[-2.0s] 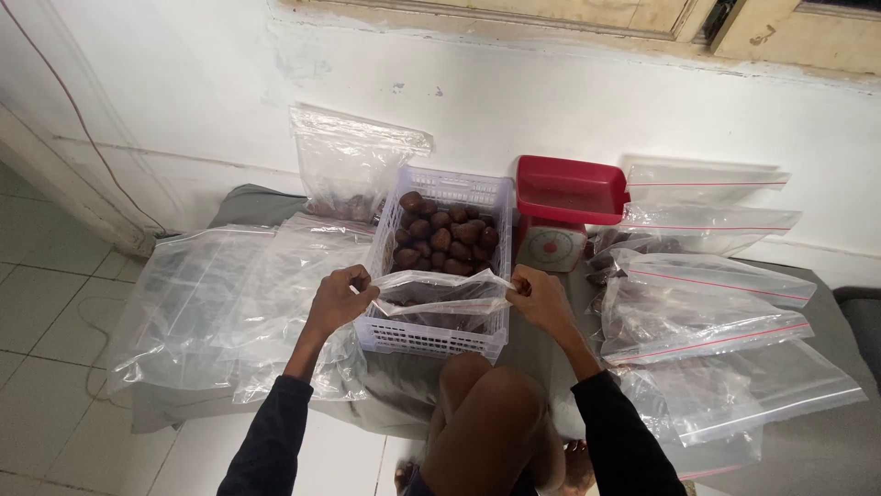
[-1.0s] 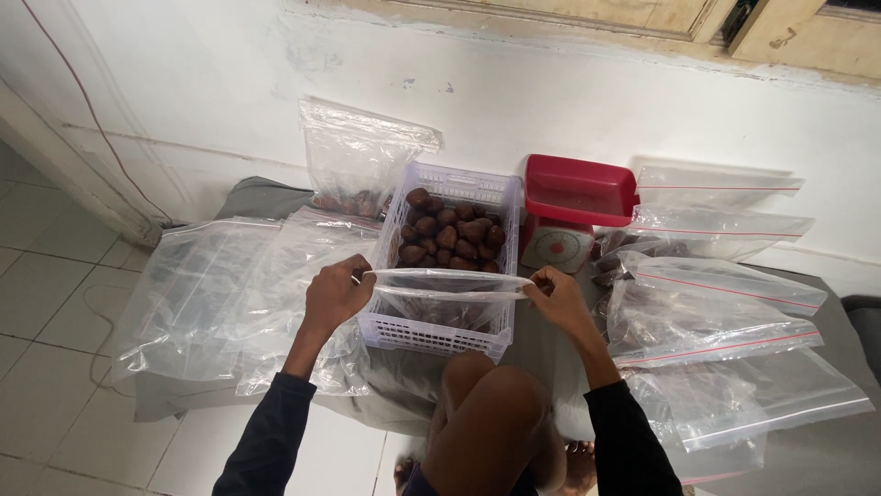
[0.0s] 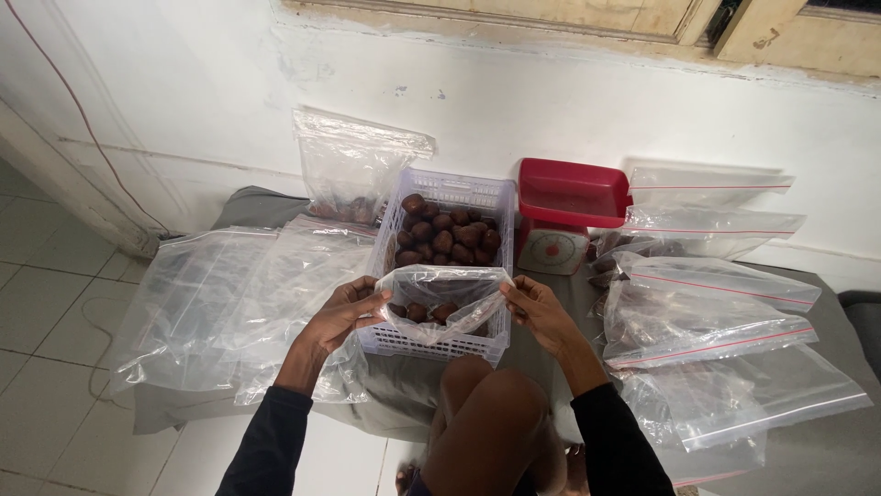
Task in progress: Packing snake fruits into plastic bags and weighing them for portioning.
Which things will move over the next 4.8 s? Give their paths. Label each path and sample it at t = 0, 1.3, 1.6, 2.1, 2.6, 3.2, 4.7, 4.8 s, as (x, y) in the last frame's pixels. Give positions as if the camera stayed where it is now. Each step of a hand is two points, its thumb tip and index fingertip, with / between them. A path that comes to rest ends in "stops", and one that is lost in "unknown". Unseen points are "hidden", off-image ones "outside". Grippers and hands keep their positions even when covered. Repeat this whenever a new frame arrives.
left hand: (390, 293)/(386, 290) (366, 291)/(363, 286) (374, 289)/(364, 294) (367, 284)/(371, 271) (380, 300)/(371, 294) (370, 295)/(365, 288) (366, 279)/(374, 274) (374, 283)/(378, 271)
right hand: (504, 286)/(509, 294) (524, 296)/(524, 292) (509, 290)/(514, 295) (513, 277)/(518, 287) (511, 288)/(526, 295) (525, 296)/(531, 288) (517, 269)/(511, 270) (514, 271)/(509, 271)

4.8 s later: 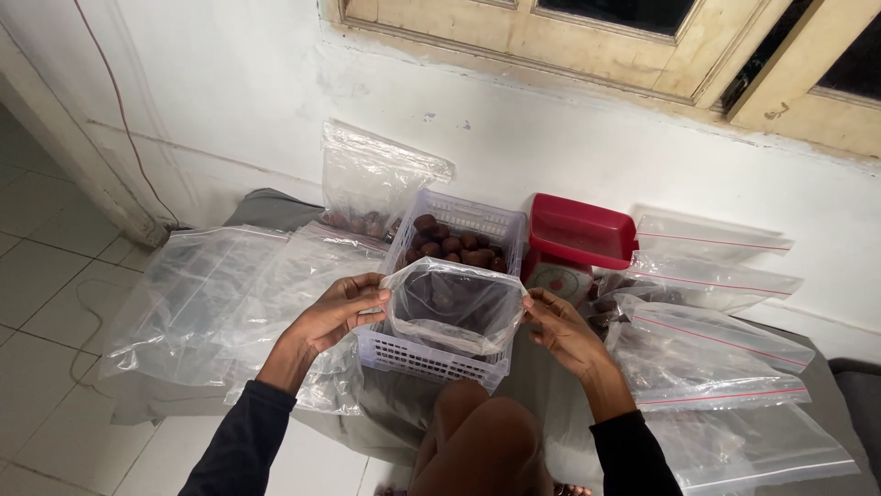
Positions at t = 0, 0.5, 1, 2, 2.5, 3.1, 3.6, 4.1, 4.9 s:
left hand: (387, 296)/(391, 285) (385, 299)/(381, 293) (365, 286)/(367, 280) (382, 279)/(374, 273) (370, 273)/(380, 267) (386, 281)/(383, 287) (384, 287)/(384, 293) (379, 288)/(378, 293) (380, 291)/(362, 294)
right hand: (524, 300)/(518, 300) (529, 320)/(539, 322) (549, 313)/(557, 314) (529, 310)/(534, 313) (547, 286)/(544, 284) (541, 286)/(541, 288) (543, 289)/(544, 293) (539, 300)/(545, 300) (546, 317)/(554, 314)

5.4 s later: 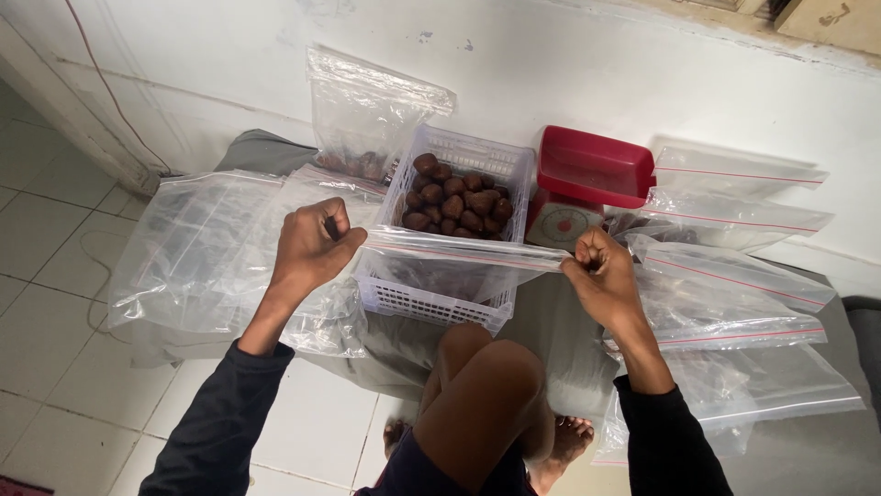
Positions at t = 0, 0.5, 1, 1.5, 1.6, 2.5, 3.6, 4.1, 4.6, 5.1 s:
clear zip bag with snake fruits: (457, 267) (457, 265) (452, 265) (455, 279) (458, 280) (466, 271) (449, 275) (449, 281) (438, 267) (440, 276)
left hand: (355, 236)/(344, 243) (349, 229)/(341, 230) (342, 241)/(348, 217) (354, 262)/(364, 267) (353, 265)/(365, 275) (370, 267)/(368, 273) (388, 261)/(398, 254) (389, 261)/(391, 247) (384, 243)/(386, 231) (390, 250)/(382, 236)
right hand: (569, 263)/(576, 262) (564, 260)/(569, 253) (565, 257)/(562, 253) (578, 260)/(572, 261) (580, 261)/(575, 260) (580, 258)/(576, 258) (473, 300)/(482, 224) (449, 264)/(440, 257) (448, 239)/(436, 232) (412, 248)/(407, 239)

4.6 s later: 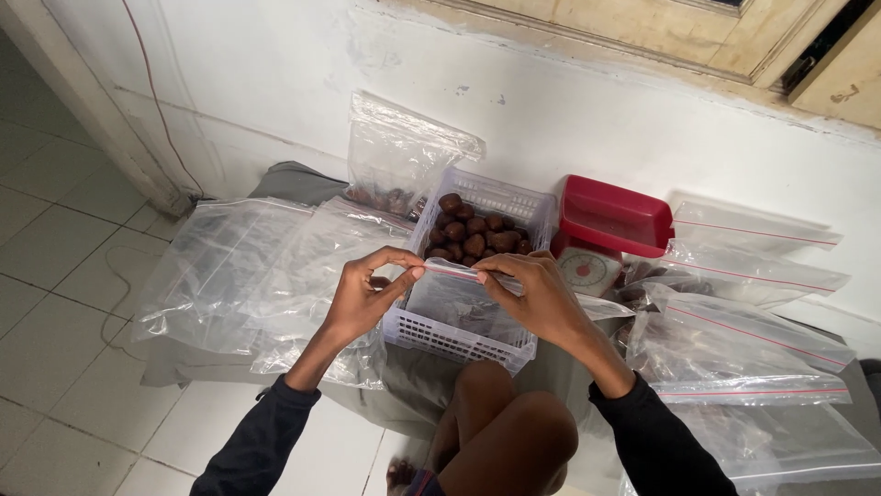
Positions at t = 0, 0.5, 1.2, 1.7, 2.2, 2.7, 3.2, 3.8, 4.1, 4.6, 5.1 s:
clear zip bag with snake fruits: (471, 300) (472, 309) (469, 312) (471, 313) (471, 313) (470, 312) (471, 313) (476, 313) (475, 312) (473, 313) (474, 320)
left hand: (421, 274)/(422, 262) (426, 281)/(420, 267) (426, 282)/(418, 269) (426, 283)/(411, 275) (425, 281)/(406, 278) (424, 280)/(406, 281) (421, 285)/(410, 279) (419, 276)/(414, 281) (417, 279)/(410, 286) (415, 288)/(403, 296) (413, 292)/(399, 300)
right hand: (482, 274)/(470, 267) (447, 280)/(443, 272) (438, 286)/(438, 276) (436, 286)/(444, 280) (438, 282)/(444, 281) (438, 280)/(444, 278) (441, 282)/(445, 282) (443, 280)/(449, 280) (440, 280)/(450, 283) (434, 288)/(446, 287) (441, 296)/(454, 293)

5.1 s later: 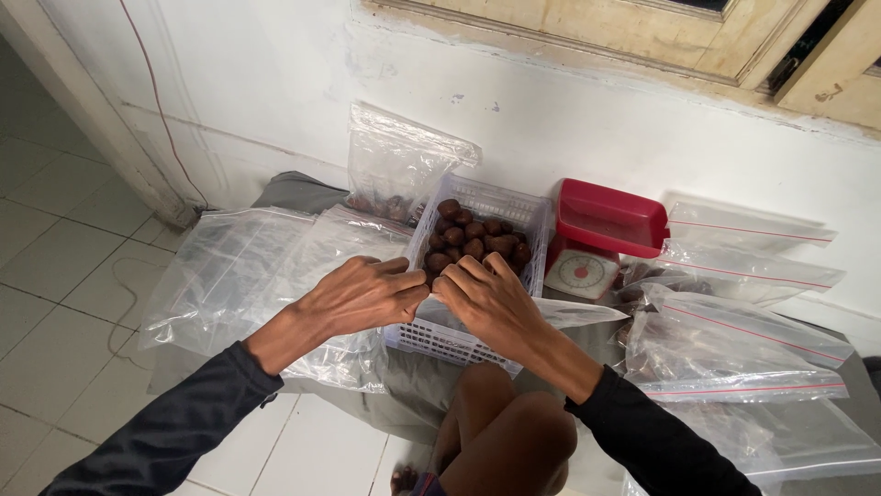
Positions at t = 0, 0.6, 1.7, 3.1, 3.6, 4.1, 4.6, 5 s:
left hand: (411, 293)/(397, 301) (419, 297)/(410, 306) (429, 299)/(420, 305) (413, 295)/(408, 299) (408, 289)/(394, 293) (444, 306)/(439, 301) (440, 303)/(433, 307) (442, 305)/(432, 305)
right hand: (438, 296)/(451, 294) (444, 299)/(457, 302) (456, 302)/(470, 306) (480, 304)/(497, 307) (484, 298)/(498, 302) (484, 303)/(496, 306) (488, 305)/(504, 315) (501, 306)/(518, 319)

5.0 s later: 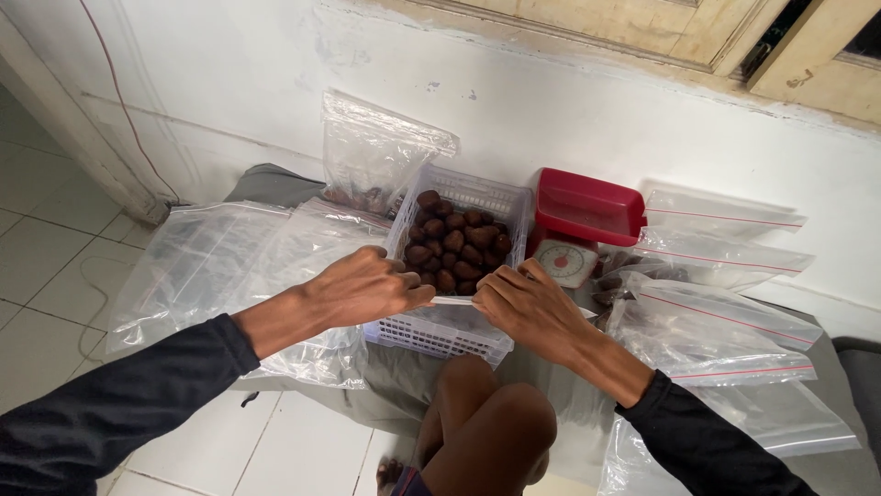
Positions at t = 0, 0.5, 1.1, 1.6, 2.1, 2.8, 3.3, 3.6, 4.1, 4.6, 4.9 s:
clear zip bag with snake fruits: (458, 316) (457, 313) (457, 308) (461, 304) (464, 302) (465, 302) (467, 303) (468, 300) (474, 301) (467, 298) (461, 300)
left hand: (420, 298)/(410, 299) (407, 299)/(395, 294) (398, 286)/(385, 282) (397, 278)/(379, 276) (394, 275)/(374, 273) (387, 272)/(369, 270) (386, 271)/(372, 267) (385, 266)/(369, 262) (400, 284)/(381, 266) (343, 281)/(336, 248) (397, 287)/(403, 260)
right hand: (480, 298)/(497, 311) (491, 297)/(509, 310) (509, 299)/(525, 307) (531, 295)/(544, 302) (546, 296)/(555, 301) (557, 300)/(565, 304) (565, 300)/(571, 302) (570, 296)/(577, 299) (580, 291)/(589, 296) (594, 287)/(596, 285) (574, 283)/(574, 281)

